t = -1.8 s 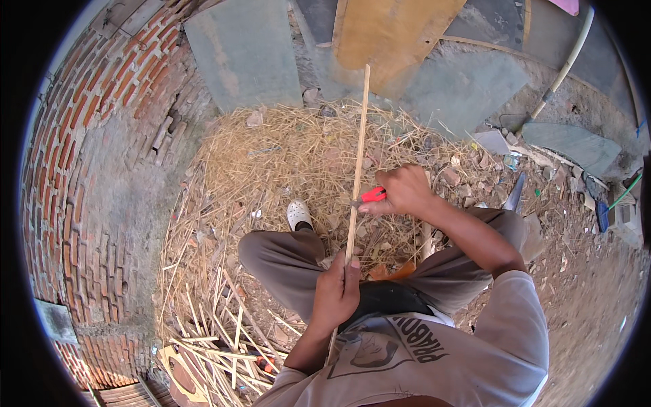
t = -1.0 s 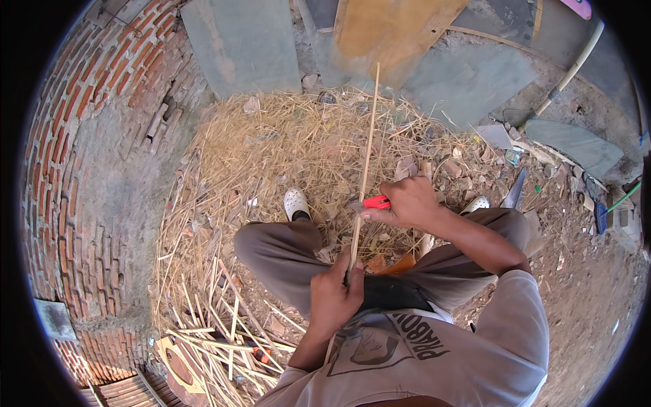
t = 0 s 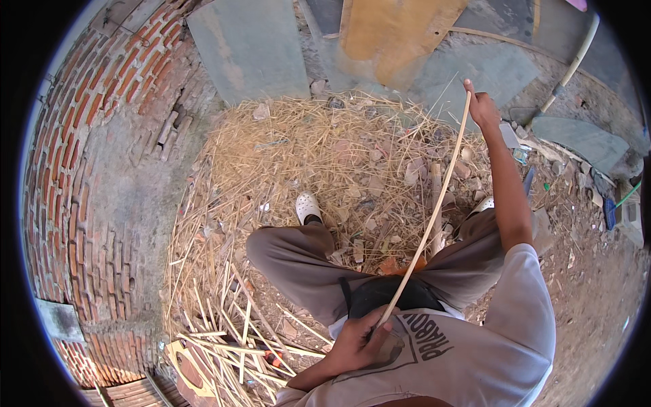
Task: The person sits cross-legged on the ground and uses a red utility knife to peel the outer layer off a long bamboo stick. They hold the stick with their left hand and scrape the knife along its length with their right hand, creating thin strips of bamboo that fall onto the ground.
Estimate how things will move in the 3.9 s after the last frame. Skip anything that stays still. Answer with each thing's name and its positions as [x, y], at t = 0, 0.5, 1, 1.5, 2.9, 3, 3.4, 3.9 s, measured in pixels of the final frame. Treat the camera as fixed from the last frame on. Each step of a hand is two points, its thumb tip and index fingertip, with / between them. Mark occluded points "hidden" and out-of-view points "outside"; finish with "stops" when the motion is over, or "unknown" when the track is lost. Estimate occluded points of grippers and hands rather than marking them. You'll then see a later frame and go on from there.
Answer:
long bamboo stick: [433, 219] [370, 214] [398, 221] [372, 212] [377, 208] [373, 204] [377, 198] [395, 207]
red utility knife: [474, 96] [390, 200] [431, 124] [389, 181] [424, 141] [410, 173] [400, 186] [429, 124]
left hand: [386, 318]/[390, 302] [364, 265]/[375, 254] [384, 278]/[392, 267] [373, 266]/[380, 253] [362, 258]/[374, 261] [362, 243]/[372, 249] [374, 228]/[380, 239] [385, 257]/[390, 262]
right hand: [460, 84]/[469, 108] [378, 222]/[407, 199] [408, 134]/[431, 144] [379, 194]/[408, 176] [413, 146]/[429, 151] [401, 180]/[419, 176] [390, 202]/[414, 189] [416, 135]/[435, 143]

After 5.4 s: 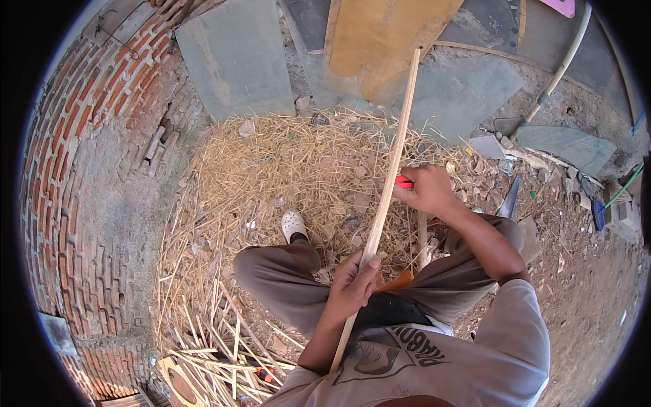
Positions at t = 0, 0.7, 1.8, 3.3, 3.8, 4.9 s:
long bamboo stick: [384, 207] [369, 209] [366, 217] [356, 224] [358, 223] [351, 232]
red utility knife: [403, 182] [388, 201] [388, 184] [381, 199] [378, 202] [396, 191]
left hand: [375, 258]/[377, 267] [369, 252]/[371, 260] [365, 258]/[368, 266] [358, 267]/[359, 274] [369, 273]/[360, 276] [355, 284]/[355, 289]
right hand: [383, 195]/[405, 189] [377, 214]/[408, 202] [375, 198]/[403, 189] [368, 218]/[395, 205] [369, 210]/[396, 198] [384, 197]/[406, 196]

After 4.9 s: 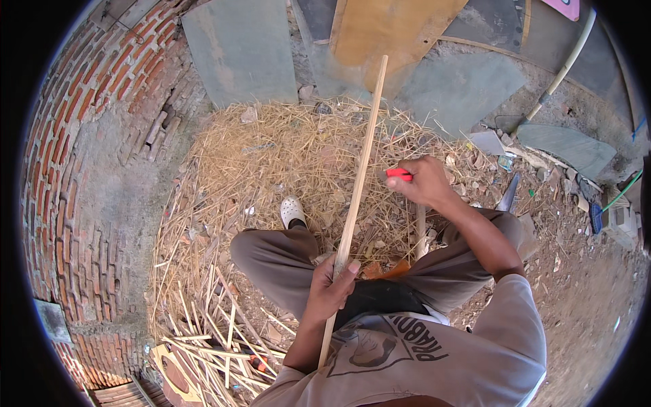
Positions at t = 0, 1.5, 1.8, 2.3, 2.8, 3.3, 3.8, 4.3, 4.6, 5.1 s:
long bamboo stick: [353, 212] [385, 204] [394, 217] [351, 212] [356, 202] [373, 204] [380, 218] [335, 222] [348, 206] [354, 204]
red utility knife: [398, 175] [429, 118] [454, 97] [376, 205] [374, 203] [410, 130] [435, 106] [426, 128] [366, 207] [376, 184]
left hand: [355, 264]/[355, 270] [370, 281]/[369, 284] [370, 308]/[370, 308] [347, 265]/[351, 269] [356, 260]/[358, 258] [370, 277]/[363, 278] [368, 297]/[358, 302] [336, 290]/[334, 299] [345, 239]/[352, 241] [351, 239]/[356, 245]
right hand: [386, 180]/[407, 181] [416, 117]/[434, 126] [447, 89]/[456, 109] [368, 214]/[392, 201] [363, 218]/[391, 201] [394, 137]/[417, 141] [422, 103]/[441, 119] [414, 123]/[428, 143] [356, 221]/[381, 204] [364, 200]/[390, 186]

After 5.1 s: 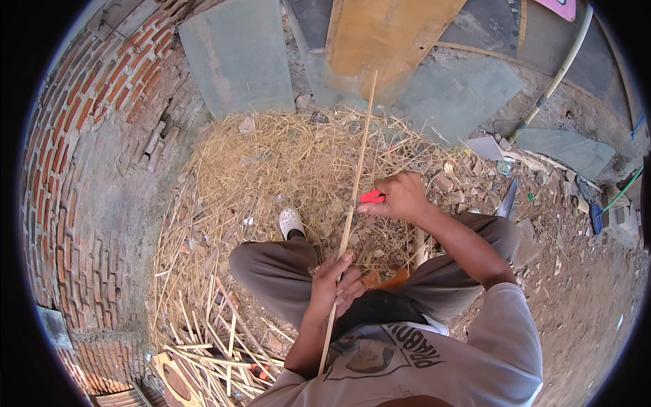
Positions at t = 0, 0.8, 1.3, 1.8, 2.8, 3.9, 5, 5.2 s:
long bamboo stick: [349, 219] [375, 225] [361, 228] [351, 224] [352, 225] [352, 210] [335, 229] [353, 226]
red utility knife: [371, 197] [424, 115] [449, 113] [379, 196] [371, 208] [375, 176] [417, 143] [373, 221]
left hand: [346, 254]/[351, 260] [354, 295]/[352, 305] [338, 294]/[349, 305] [347, 250]/[354, 260] [356, 256]/[358, 258] [355, 254]/[357, 255] [336, 289]/[337, 289] [347, 274]/[351, 278]
right hand: [359, 214]/[386, 199] [414, 116]/[434, 124] [434, 106]/[448, 128] [367, 210]/[394, 196] [363, 209]/[389, 199] [364, 191]/[391, 178] [401, 145]/[420, 158] [365, 233]/[390, 215]

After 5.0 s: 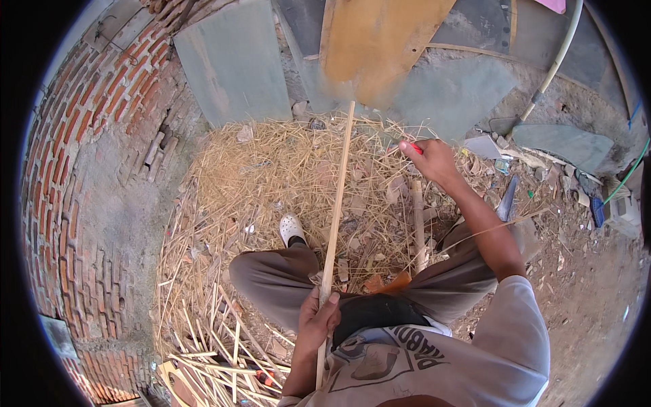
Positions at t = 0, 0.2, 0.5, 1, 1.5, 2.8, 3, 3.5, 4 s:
long bamboo stick: [334, 234] [350, 230] [350, 231] [365, 229] [383, 237] [376, 231] [388, 235] [351, 229] [357, 228]
red utility knife: [414, 147] [371, 225] [370, 217] [402, 151] [434, 122] [415, 140] [438, 121] [369, 239] [385, 176]
left hand: [335, 293]/[337, 293] [346, 279]/[350, 283] [348, 278]/[351, 281] [364, 290]/[361, 293] [371, 315]/[369, 314] [363, 303]/[369, 298] [368, 318]/[371, 314] [338, 282]/[346, 286] [344, 276]/[352, 283]
right hand: [398, 148]/[417, 161] [363, 237]/[389, 219] [362, 228]/[387, 211] [388, 158]/[410, 161] [422, 115]/[438, 133] [401, 137]/[419, 154] [426, 111]/[440, 133] [361, 254]/[388, 229] [368, 205]/[397, 193]

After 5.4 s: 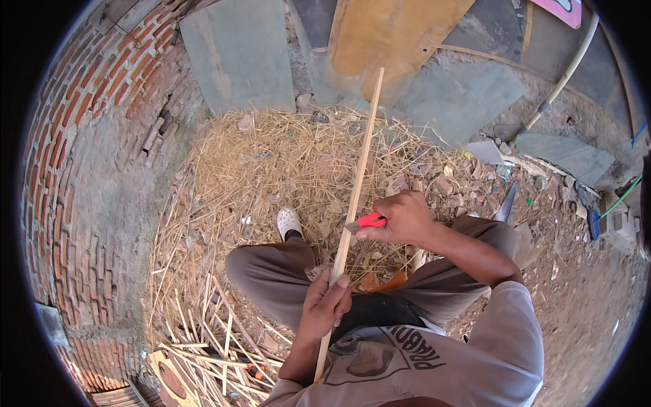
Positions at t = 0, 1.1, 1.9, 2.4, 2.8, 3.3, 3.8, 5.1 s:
long bamboo stick: [350, 222] [387, 235] [347, 232] [362, 229] [385, 242] [343, 239] [360, 231] [350, 230]
red utility knife: [370, 221] [444, 113] [371, 221] [386, 188] [440, 123] [364, 229] [385, 185] [376, 205]
left hand: [342, 274]/[352, 273] [360, 319]/[363, 321] [335, 287]/[345, 292] [348, 289]/[353, 294] [355, 323]/[360, 328] [336, 289]/[340, 297] [350, 292]/[353, 297] [345, 292]/[342, 294]
right hand: [359, 233]/[389, 215] [426, 110]/[441, 126] [359, 232]/[385, 216] [377, 189]/[404, 182] [428, 115]/[440, 135] [357, 231]/[383, 214] [372, 197]/[398, 185] [363, 221]/[392, 201]

